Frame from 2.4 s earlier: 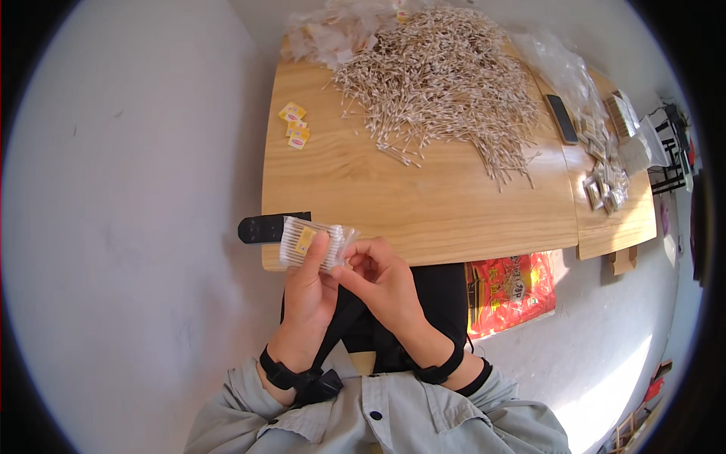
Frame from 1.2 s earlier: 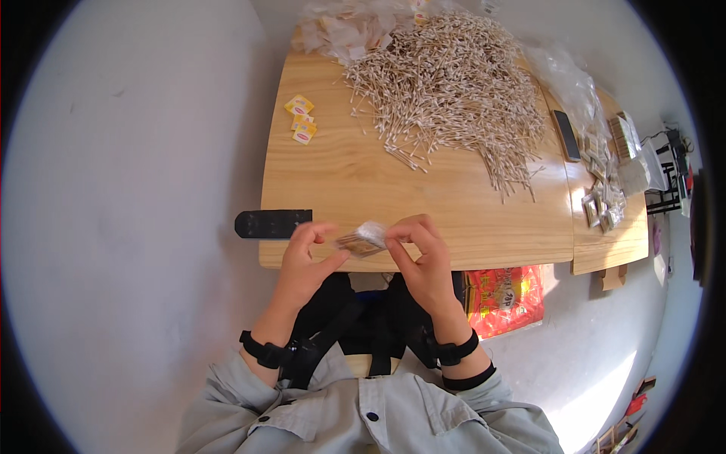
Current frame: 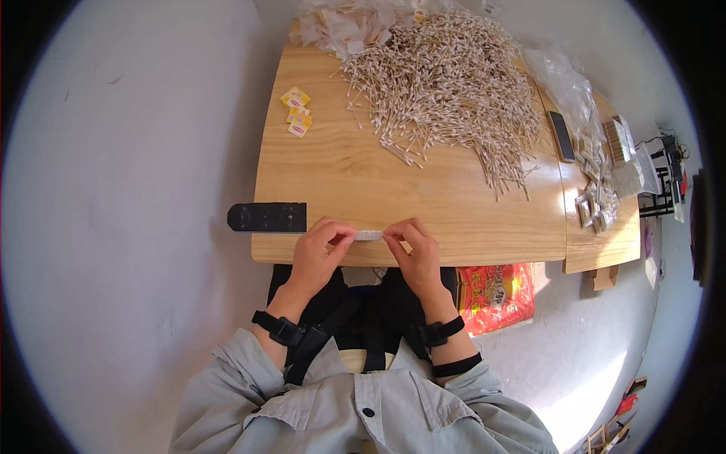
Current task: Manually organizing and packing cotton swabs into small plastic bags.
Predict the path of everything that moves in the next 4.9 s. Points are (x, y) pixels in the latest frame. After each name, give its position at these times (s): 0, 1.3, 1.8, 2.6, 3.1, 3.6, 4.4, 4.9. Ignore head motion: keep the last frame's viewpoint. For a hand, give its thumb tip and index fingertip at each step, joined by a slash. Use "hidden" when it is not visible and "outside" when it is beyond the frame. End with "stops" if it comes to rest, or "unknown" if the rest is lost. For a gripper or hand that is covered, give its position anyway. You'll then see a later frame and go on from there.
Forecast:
right hand: (389, 237)/(390, 232) (368, 230)/(361, 233) (374, 226)/(360, 232) (372, 227)/(361, 231) (370, 229)/(360, 231) (367, 240)/(361, 231) (366, 230)/(367, 232) (371, 226)/(371, 220)

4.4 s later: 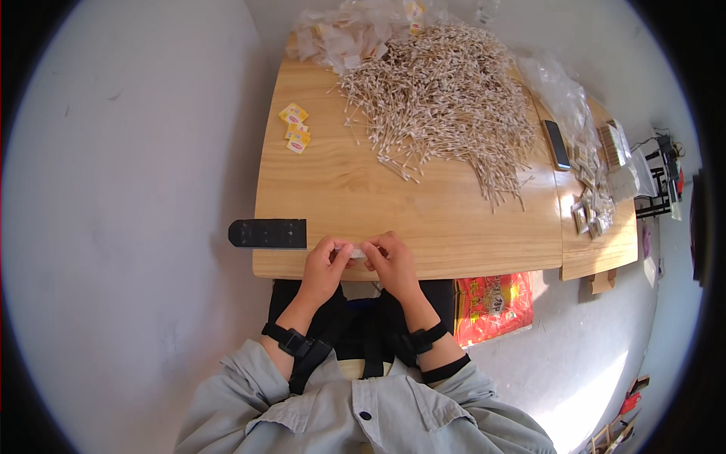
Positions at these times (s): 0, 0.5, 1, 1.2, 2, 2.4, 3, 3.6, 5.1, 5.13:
filled bag of cotton swabs: (357, 254) (354, 248) (347, 245) (346, 243) (370, 261) (380, 269) (377, 272) (378, 270) hidden hidden
left hand: (350, 247)/(353, 246) (349, 254)/(352, 241) (344, 252)/(344, 238) (345, 251)/(342, 233) (372, 268)/(371, 251) (385, 274)/(383, 250) (386, 275)/(387, 261) (387, 276)/(388, 258) (337, 256)/(336, 246) (337, 258)/(336, 247)
right hand: (364, 246)/(365, 247) (369, 242)/(369, 236) (360, 249)/(358, 244) (358, 245)/(358, 238) (376, 253)/(361, 246) (380, 251)/(357, 250) (375, 259)/(361, 248) (372, 265)/(361, 252) (401, 224)/(398, 217) (392, 219)/(389, 211)

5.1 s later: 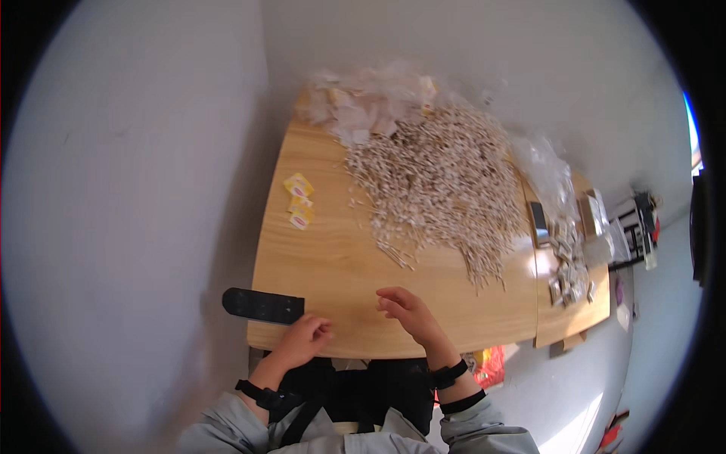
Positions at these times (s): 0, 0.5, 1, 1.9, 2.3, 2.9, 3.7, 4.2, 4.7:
small clear zip bag: hidden hidden (362, 124) (349, 301) (338, 315) (320, 319) (321, 318) (324, 347) (322, 344)
left hand: (325, 333)/(324, 323) (331, 351)/(330, 335) (332, 349)/(330, 335) (342, 332)/(337, 318) (327, 331)/(322, 330) (330, 334)/(329, 333) (330, 335)/(323, 333) (329, 362)/(332, 320) (328, 365)/(326, 327)
right hand: (381, 302)/(377, 292) (332, 156)/(344, 124) (356, 129)/(367, 119) (354, 298)/(331, 298) (360, 313)/(354, 304) (336, 327)/(330, 325) (335, 328)/(331, 323) (329, 343)/(322, 331) (326, 343)/(323, 330)

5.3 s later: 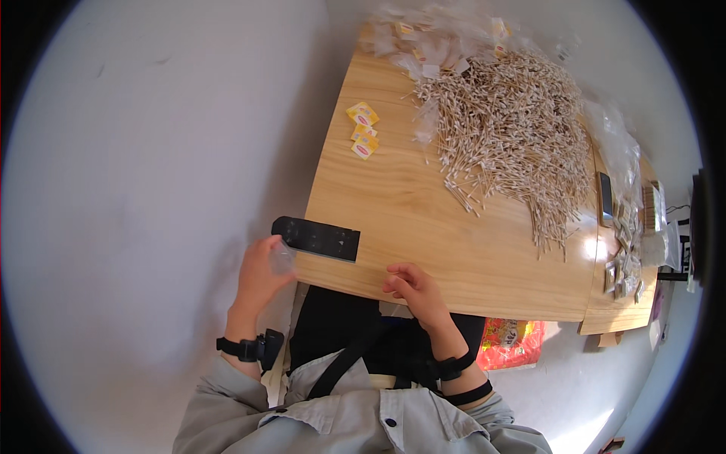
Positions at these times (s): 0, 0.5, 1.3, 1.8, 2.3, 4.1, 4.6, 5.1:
small clear zip bag: (280, 259) (270, 234) (300, 237) (292, 232) stops
bunch of cotton swabs: hidden hidden hidden (457, 194) (445, 197) (431, 204) (425, 195) (431, 196)
left hand: (293, 275)/(280, 239) (276, 255)/(269, 220) (298, 255)/(309, 221) (341, 273)/(339, 237) (433, 180)/(428, 148) (402, 235)/(415, 224) (410, 257)/(403, 204) (412, 239)/(418, 211)
right hand: (390, 280)/(387, 271) (397, 281)/(393, 275) (395, 281)/(392, 275) (460, 216)/(474, 201) (451, 213)/(455, 206) (476, 216)/(481, 203) (459, 218)/(474, 196) (489, 200)/(494, 188)

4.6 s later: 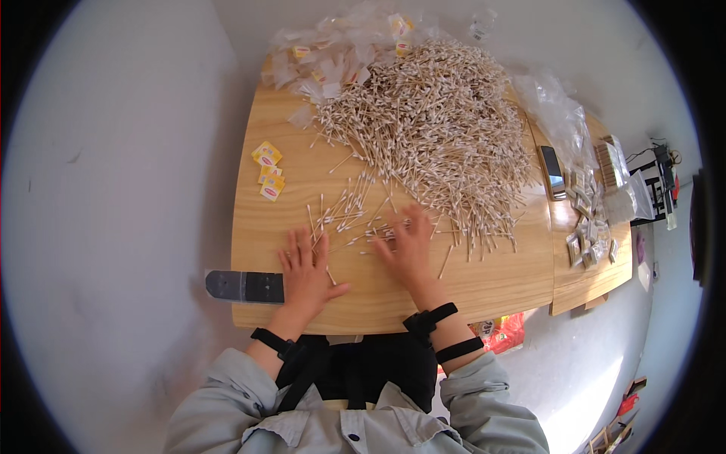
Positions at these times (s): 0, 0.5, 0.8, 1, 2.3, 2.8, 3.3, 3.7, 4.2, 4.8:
bunch of cotton swabs: (346, 221) (353, 221) (344, 232) (344, 235) (352, 278) (345, 281) (337, 274) (324, 273) (340, 273) (337, 275)
single cotton swab: hidden hidden hidden hidden (392, 224) (426, 212) (481, 350) (499, 341) hidden hidden
left hand: (345, 285)/(324, 236) (342, 267)/(340, 239) (348, 278)/(335, 244) (341, 263)/(341, 235) (363, 293)/(339, 250) (355, 302)/(329, 254) (336, 321)/(323, 266) (330, 315)/(312, 261) (346, 304)/(335, 250) (340, 312)/(329, 254)
right hand: (384, 237)/(396, 211) (415, 211)/(417, 197) (363, 210)/(367, 196) (369, 228)/(368, 219) (409, 252)/(425, 230) (425, 226)/(430, 223) (481, 348)/(478, 351) (492, 343)/(488, 345) (443, 319)/(446, 310) (362, 271)/(365, 264)

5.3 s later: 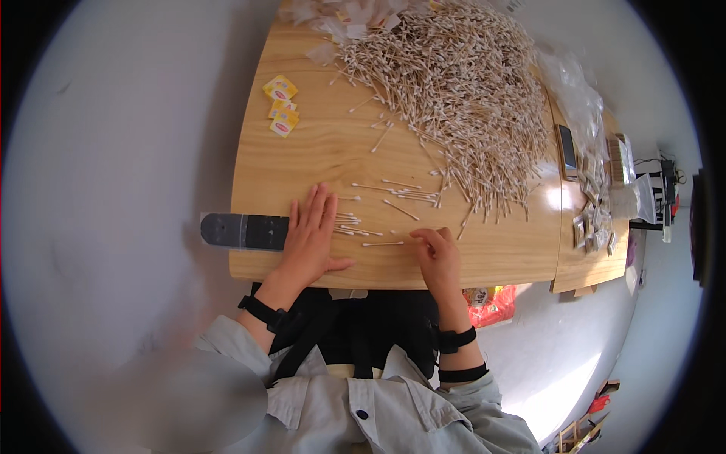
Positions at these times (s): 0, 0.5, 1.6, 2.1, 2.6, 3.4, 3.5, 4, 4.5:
bunch of cotton swabs: (344, 224) (344, 222) (345, 220) (345, 220) (354, 219) (356, 222) (362, 223) (367, 230) (367, 231)
single cotton swab: (404, 235) (429, 236) (483, 293) hidden hidden hidden hidden hidden hidden
left hand: (348, 261)/(333, 195) (344, 286)/(337, 222) (353, 253)/(332, 188) (348, 256)/(337, 188) (358, 267)/(346, 198) (353, 245)/(342, 196) (367, 257)/(355, 207) (372, 271)/(359, 209) (376, 270)/(364, 206)
right hand: (418, 242)/(416, 236) (437, 243)/(437, 242) (483, 298)/(483, 296) (395, 237)/(396, 227) (367, 248)/(369, 242) (399, 226)/(409, 208) (413, 225)/(425, 209) (390, 207)/(395, 199) (399, 218)/(399, 208)

